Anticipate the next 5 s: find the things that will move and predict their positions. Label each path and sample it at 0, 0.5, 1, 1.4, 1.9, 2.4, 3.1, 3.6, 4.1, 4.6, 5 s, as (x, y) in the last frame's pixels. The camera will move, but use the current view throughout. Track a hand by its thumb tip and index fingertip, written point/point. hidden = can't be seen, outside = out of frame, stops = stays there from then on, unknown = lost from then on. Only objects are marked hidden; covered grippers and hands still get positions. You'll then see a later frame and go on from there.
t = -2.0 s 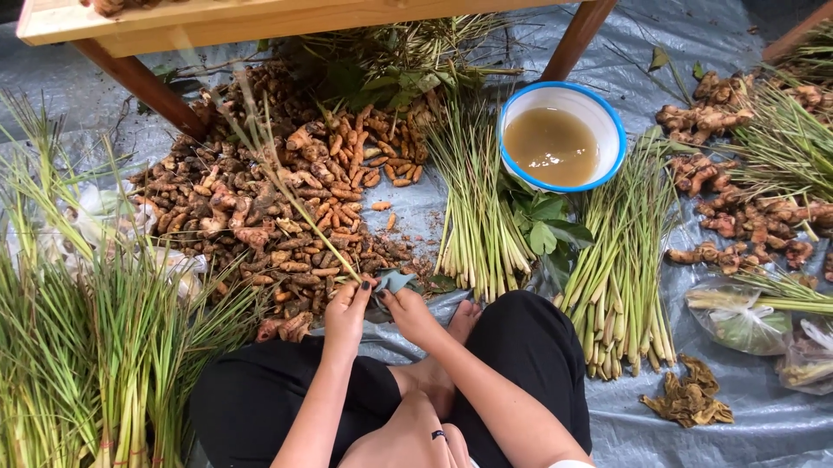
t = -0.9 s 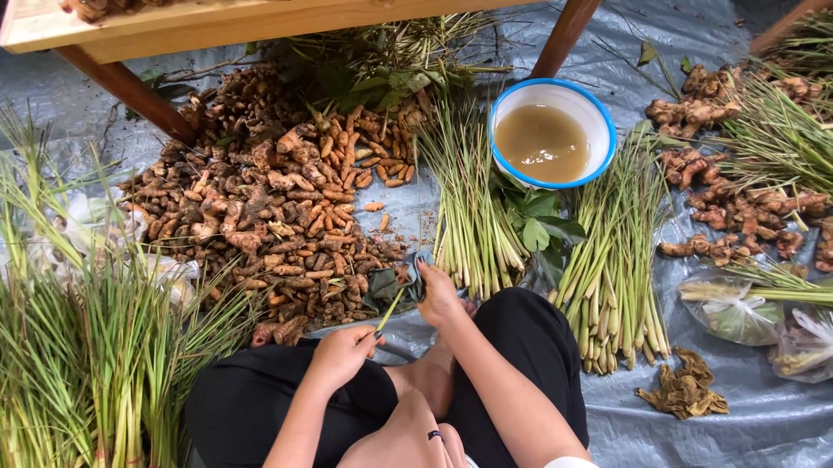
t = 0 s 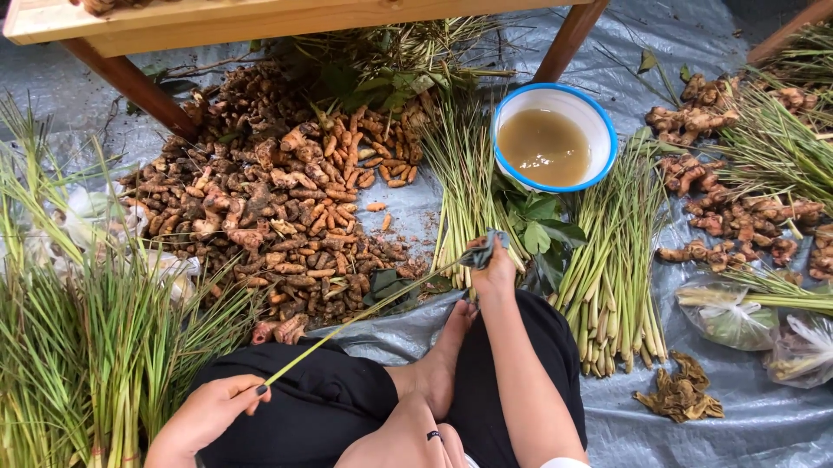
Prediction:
blue-grey cloth: (483, 250) (445, 257) (429, 260) (416, 268) (384, 288) (386, 299) (404, 274) (451, 255) (481, 251) (400, 270) (429, 260)
thin lemongrass stalk: (358, 317) (356, 256) (427, 249) (425, 225) (342, 211) (258, 242) (413, 237) (398, 296) (309, 327) (379, 264) (420, 274)
left hand: (253, 395)/(267, 403) (330, 345)/(344, 343) (398, 333)/(402, 344) (399, 324)/(405, 338) (356, 291)/(364, 281) (320, 278)/(336, 284) (385, 315)/(388, 335) (324, 356)/(332, 369) (243, 392)/(257, 400) (359, 320)/(369, 327) (397, 335)/(400, 351)
right hand: (498, 236)/(492, 235) (462, 246)/(450, 242) (431, 248)/(435, 260) (414, 254)/(420, 269) (383, 296)/(377, 293) (382, 305)/(393, 317) (407, 261)/(410, 274) (454, 245)/(447, 242) (495, 239)/(486, 236) (420, 259)/(416, 265) (432, 246)/(440, 261)

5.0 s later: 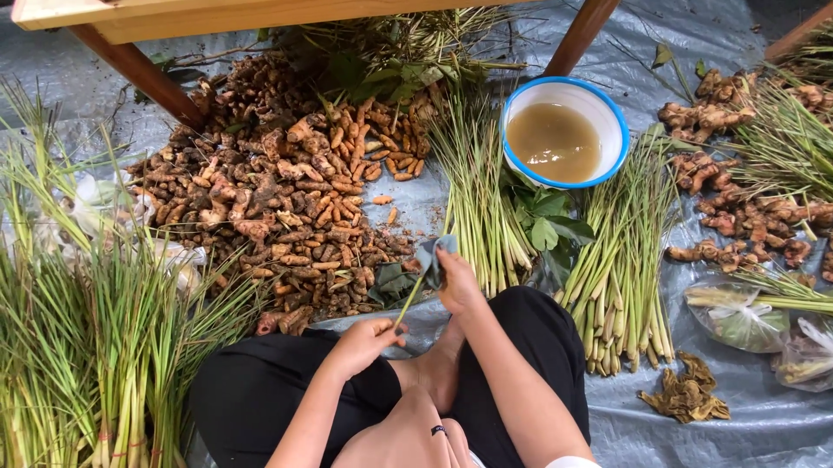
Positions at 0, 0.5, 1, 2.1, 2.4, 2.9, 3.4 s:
blue-grey cloth: (433, 257) (395, 282) (378, 298) (391, 277) (407, 274) (455, 252) (486, 247)
thin lemongrass stalk: (424, 270) (401, 217) (291, 230) (384, 239) (406, 283) (403, 296) (381, 325)
left hand: (400, 332)/(403, 348) (398, 322)/(400, 320) (351, 286)/(367, 288) (385, 297)/(394, 316) (386, 315)/(391, 321) (338, 352)/(344, 366) (301, 386)/(303, 402)
right hand: (437, 243)/(444, 258) (397, 275)/(394, 282) (377, 312)/(367, 299) (400, 271)/(400, 286) (417, 256)/(421, 268) (462, 245)/(454, 241) (499, 238)/(495, 235)

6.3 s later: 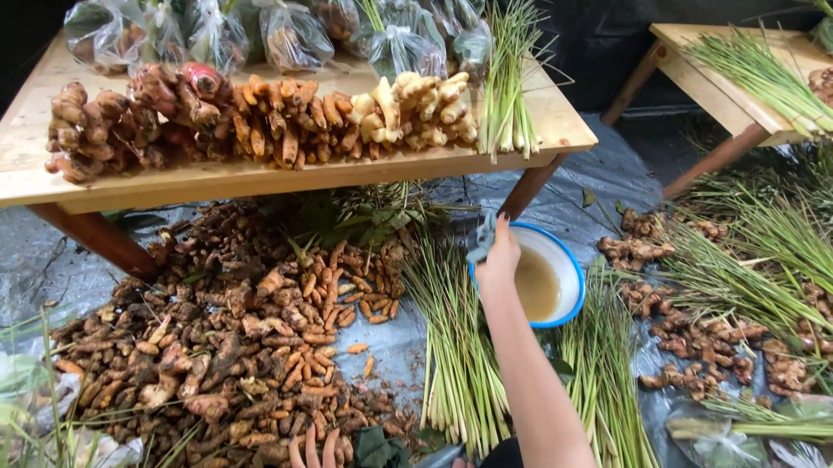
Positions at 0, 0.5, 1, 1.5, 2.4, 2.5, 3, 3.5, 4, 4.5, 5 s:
blue-grey cloth: (483, 238) (480, 362) hidden hidden (462, 372) (457, 376) (467, 381) (468, 429) (461, 393) (456, 365) (368, 402)
thick lemongrass stalk: hidden hidden hidden hidden hidden hidden hidden hidden (438, 419) (384, 417) (376, 382)
left hand: (340, 445)/(338, 430) (345, 463)/(323, 424) (332, 455)/(309, 425) (320, 453)/(305, 431) (318, 458)/(309, 436) (317, 458)/(310, 436) (341, 457)/(342, 442) (408, 452)/(420, 441) (413, 449)/(417, 440) outside outside
right hand: (506, 216)/(493, 222) (491, 339)/(491, 334) (459, 380)/(457, 375) (411, 391)/(418, 396) (487, 368)/(491, 366) (482, 368)/(488, 367) (466, 368)/(472, 365) (476, 424)/(486, 413) outside (472, 362)/(474, 354) (405, 382)/(393, 381)

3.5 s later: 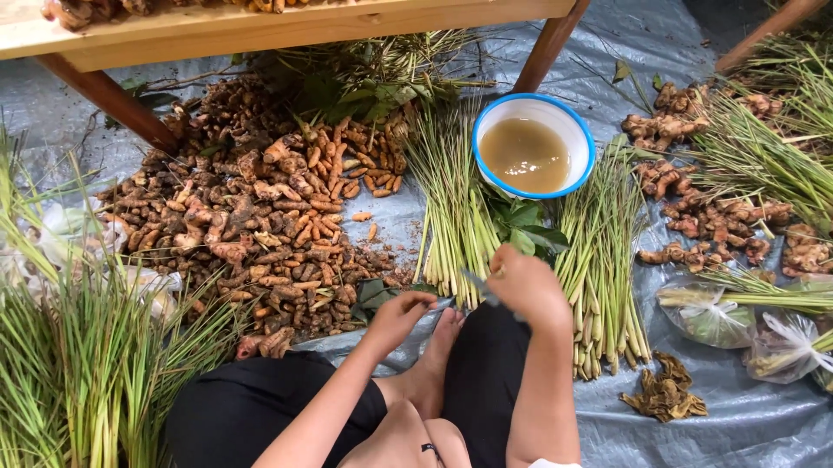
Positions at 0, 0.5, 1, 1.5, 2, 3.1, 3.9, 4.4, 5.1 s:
blue-grey cloth: (480, 287) (478, 263) (475, 242) (392, 271) (370, 282) (436, 249) (423, 255) (409, 253) (395, 270)
thick lemongrass stalk: hidden (454, 280) (404, 276) (397, 244) (387, 241) (409, 298) (379, 244) (415, 261) (409, 234)
left hand: (424, 306)/(436, 300) (430, 313)/(436, 308) (365, 334)/(376, 322) (365, 326)/(374, 315) (358, 325)/(372, 318) (352, 365)/(370, 364) (354, 326)/(370, 317) (387, 324)/(399, 320) (389, 344)/(392, 336)
right hand: (487, 281)/(499, 276) (419, 338)/(428, 321) (491, 240)/(494, 233) (426, 257)/(415, 255) (382, 275)/(378, 266) (455, 234)/(440, 233) (435, 248)/(425, 247) (428, 241)/(412, 245) (405, 252)/(392, 256)

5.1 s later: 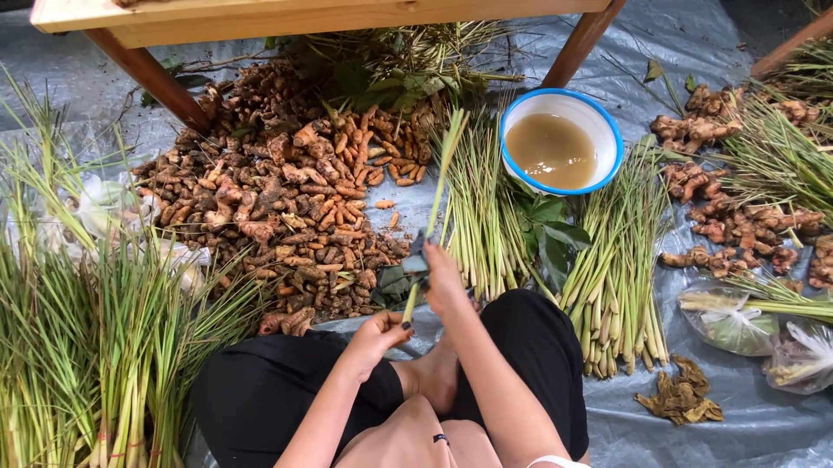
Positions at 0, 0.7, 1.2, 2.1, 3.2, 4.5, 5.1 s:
blue-grey cloth: (416, 259) (366, 297) (363, 285) (398, 266) (442, 249) (405, 265) (446, 240)
thick lemongrass stalk: (431, 224) (311, 213) (256, 232) (371, 204) (421, 281) (409, 250) (433, 280)
left hand: (406, 332)/(409, 324) (362, 290)/(356, 272) (363, 287)/(366, 272) (378, 279)/(382, 282) (372, 342)/(372, 350) (374, 314)/(382, 325) (398, 351)/(406, 350)
right hand: (427, 242)/(414, 245) (391, 269)/(387, 263) (392, 269)/(388, 263) (424, 252)/(409, 251) (458, 233)/(445, 238) (434, 247)/(422, 250) (462, 232)/(449, 231)

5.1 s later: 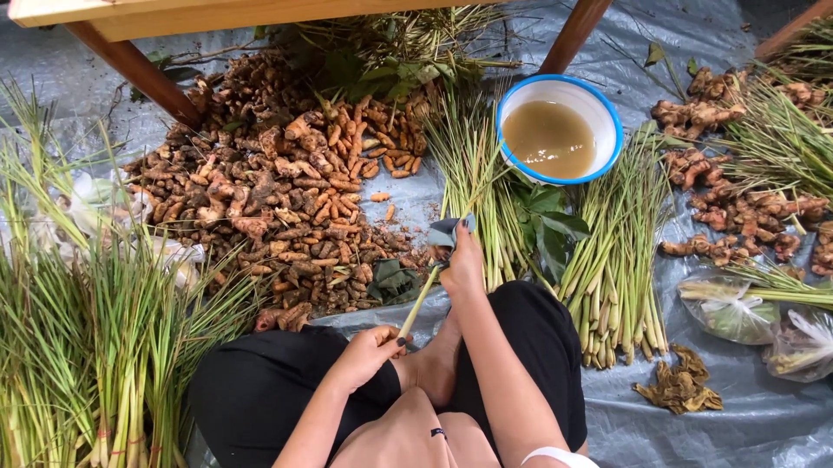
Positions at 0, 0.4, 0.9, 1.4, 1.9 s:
blue-grey cloth: (446, 233) (393, 265) (368, 281) (357, 285) (379, 276)
thick lemongrass stalk: (433, 273) (417, 219) (321, 203) (241, 262) (266, 246)
left hand: (399, 345)/(408, 344) (391, 320)/(398, 324) (335, 304)/(346, 283) (298, 280)/(312, 283) (344, 286)/(357, 285)
right hand: (462, 224)/(449, 223) (408, 246)/(393, 253) (369, 277)/(369, 291) (353, 290)/(360, 299) (395, 260)/(381, 269)

